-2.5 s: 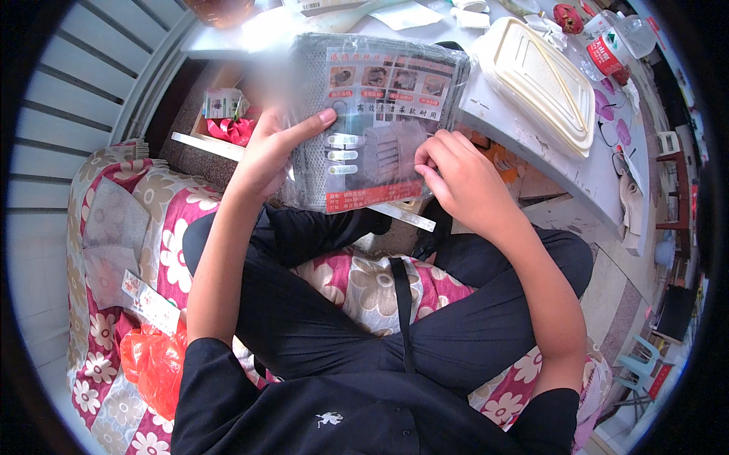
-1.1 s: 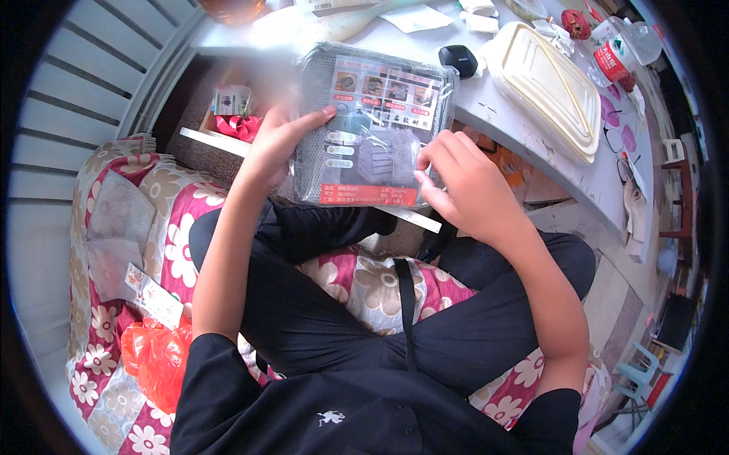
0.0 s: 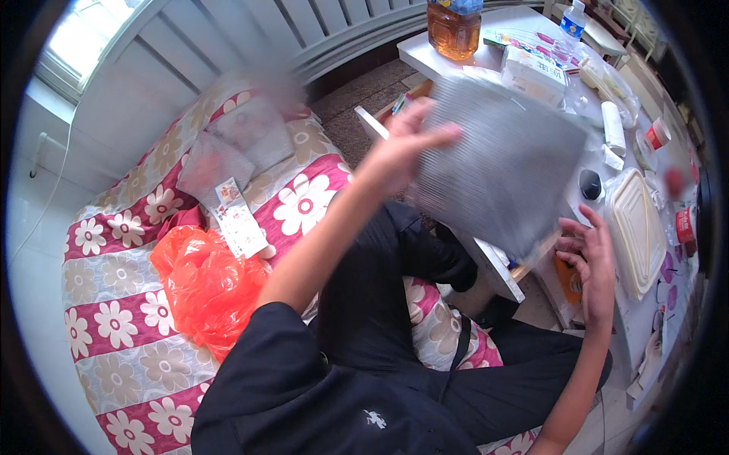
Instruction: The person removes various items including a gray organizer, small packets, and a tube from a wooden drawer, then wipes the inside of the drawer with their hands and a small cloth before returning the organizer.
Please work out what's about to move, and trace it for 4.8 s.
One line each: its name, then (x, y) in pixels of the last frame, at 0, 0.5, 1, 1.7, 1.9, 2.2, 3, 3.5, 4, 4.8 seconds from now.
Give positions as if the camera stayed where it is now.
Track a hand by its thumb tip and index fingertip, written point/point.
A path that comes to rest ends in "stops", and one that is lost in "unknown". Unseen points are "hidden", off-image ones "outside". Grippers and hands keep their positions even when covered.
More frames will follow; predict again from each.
gray mesh in plastic package: (499, 165) (244, 154) stops
wooden drawer with white front: (467, 233) (483, 172) (471, 175) (467, 174) (467, 179) stops
flattened green and white carton: (421, 111) (421, 111) (421, 111) (421, 111) (421, 111) (421, 111) (413, 107) (401, 133) (424, 155) (414, 164)
thin pale straw: hidden hidden hidden hidden hidden hidden hidden (449, 125) (454, 141) (461, 169)
left hand: (453, 133)/(451, 112) (298, 120)/(301, 97) outside (514, 313)/(517, 304) (430, 183)/(449, 172) (431, 200)/(437, 178) (372, 128)/(381, 129) (396, 136)/(413, 133) (425, 176)/(436, 163) (416, 186)/(416, 176)
right hand: (587, 235)/(583, 212) (491, 269)/(506, 254) (483, 255)/(495, 250) (488, 261)/(498, 257) (482, 260)/(496, 257) (485, 261)/(500, 257) (428, 128)/(427, 97) (433, 155)/(419, 146) (455, 165)/(459, 154) (475, 175)/(474, 169)

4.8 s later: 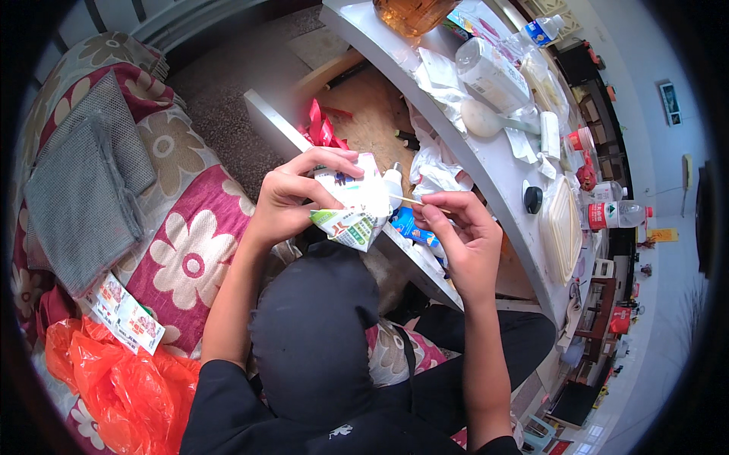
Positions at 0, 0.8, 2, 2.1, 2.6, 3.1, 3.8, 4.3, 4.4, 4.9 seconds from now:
flattened green and white carton: (351, 205) (337, 220) (584, 330) hidden hidden hidden hidden hidden hidden hidden
thin pale straw: (407, 200) (380, 217) hidden hidden hidden hidden hidden hidden hidden hidden
red ribbon: (322, 129) (322, 129) (322, 129) (322, 129) (319, 142) (469, 179) (627, 180) (571, 166) (562, 174) (562, 174)
small knotted white plastic bundle: (460, 248) (460, 248) (460, 248) (460, 248) (460, 248) (460, 248) (460, 248) (460, 248) (460, 248) (434, 231)
left hand: (341, 221)/(344, 212) (348, 237)/(331, 225) (304, 147)/(298, 137) (285, 138)/(278, 136) (264, 138)/(266, 142) (263, 134)/(266, 139) (234, 121)/(248, 138) (209, 114)/(222, 132) (202, 84)/(213, 104) (490, 208)/(480, 198)
right hand: (428, 211)/(425, 201) (387, 225)/(389, 208) (604, 336)/(612, 329) (594, 319)/(603, 305) (350, 139)/(322, 122) (504, 187)/(498, 161) (639, 193)/(641, 186) (549, 183)/(547, 175) (513, 207)/(510, 199) (432, 249)/(432, 213)

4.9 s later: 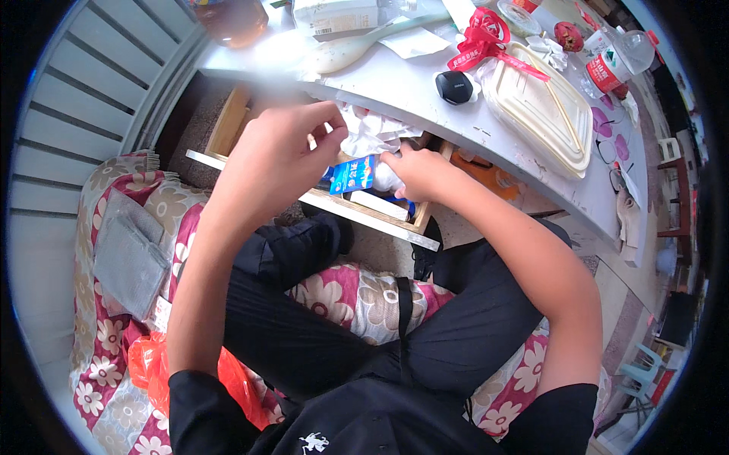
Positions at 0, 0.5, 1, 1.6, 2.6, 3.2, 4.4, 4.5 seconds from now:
small knotted white plastic bundle: (391, 175) (392, 135) (438, 35) (429, 13) (429, 13) (429, 13) hidden hidden
crumpled white plastic bag: (374, 131) (374, 131) (374, 131) (364, 127) (374, 121) (279, 141) (608, 344) (603, 347)
left hand: (335, 136)/(328, 132) (386, 167)/(366, 115) (369, 146)/(352, 114) (337, 138)/(330, 130) (299, 103)/(306, 112) (230, 108)/(239, 91) (373, 179)/(361, 167) (381, 174)/(364, 161)
right hand: (398, 194)/(384, 159) (414, 144)/(399, 117) (434, 46)/(448, 36) (366, 161)/(350, 140) (441, 108)/(426, 92) (368, 252)/(310, 244) (658, 331)/(668, 316) (655, 329)/(664, 317)

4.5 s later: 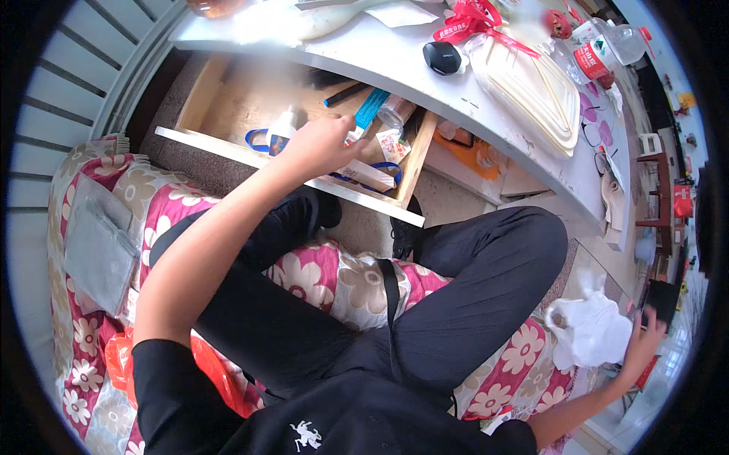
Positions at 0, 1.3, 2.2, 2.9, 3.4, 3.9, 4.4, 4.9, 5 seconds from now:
white and teal ointment box: (368, 113) (395, 98) (418, 75) (483, 112) (477, 108) (486, 94) (493, 92) (411, 87) (399, 93)
white and blue ointment tube: hidden hidden hidden hidden (411, 115) (413, 90) (410, 82) hidden hidden
left hand: (363, 146)/(345, 134) (334, 63)/(335, 119) (326, 70)/(322, 54) (407, 157)/(417, 136) (389, 137)/(389, 110) (365, 102)/(367, 77) (357, 91)/(354, 68) (353, 67)/(354, 31) (347, 63)/(350, 28)
right hand: (642, 312)/(650, 300) (446, 110)/(435, 104) (476, 92)/(454, 93) (529, 84)/(516, 49) (552, 92)/(519, 87) (557, 89)/(524, 88) (560, 91)/(527, 88) (478, 111)/(442, 100) (461, 123)/(433, 109)

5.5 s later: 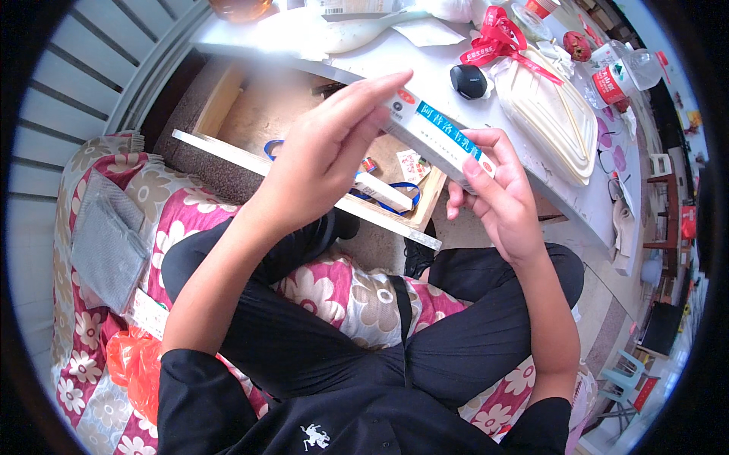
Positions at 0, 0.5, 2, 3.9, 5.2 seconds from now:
white and teal ointment box: (439, 133) (439, 131) (405, 57) (410, 62) (410, 62)
bunch of black markers: (350, 95) (350, 95) (350, 95) (352, 96) (335, 108)
left hand: (379, 109)/(402, 75) (374, 91)/(395, 67) (335, 93)/(332, 74) (286, 204)/(285, 192) (31, 232)/(43, 190)
right hand: (472, 158)/(459, 137) (473, 157)/(463, 136) (415, 70)/(437, 53) (370, 115)/(374, 91) (337, 130)/(348, 96)

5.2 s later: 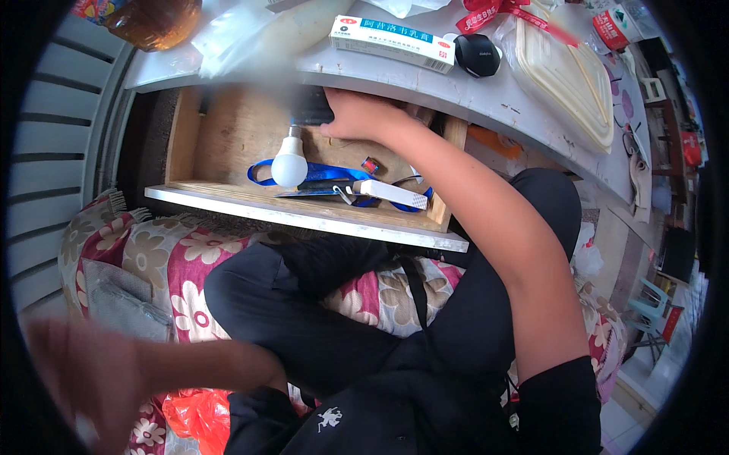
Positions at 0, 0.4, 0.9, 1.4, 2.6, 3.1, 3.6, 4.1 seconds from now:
bunch of black markers: (312, 106) (315, 117) (331, 116) (367, 118) (355, 119) (333, 130) (333, 119) (325, 115)
black marker: (205, 100) hidden hidden hidden (223, 90) (197, 110) (172, 139) (134, 147)
left hand: (66, 384)/(55, 350) (253, 122)/(254, 109) (285, 108)/(290, 82) (319, 109)/(316, 92) (238, 111)/(227, 103) (212, 134)/(204, 145) (158, 174)/(161, 179) (132, 188)/(141, 188)
right hand: (321, 130)/(323, 86) (341, 142)/(339, 83) (359, 147)/(362, 96) (324, 77)/(328, 55) (349, 92)/(362, 77) (323, 99)/(339, 86) (327, 146)/(357, 99) (328, 146)/(352, 118)

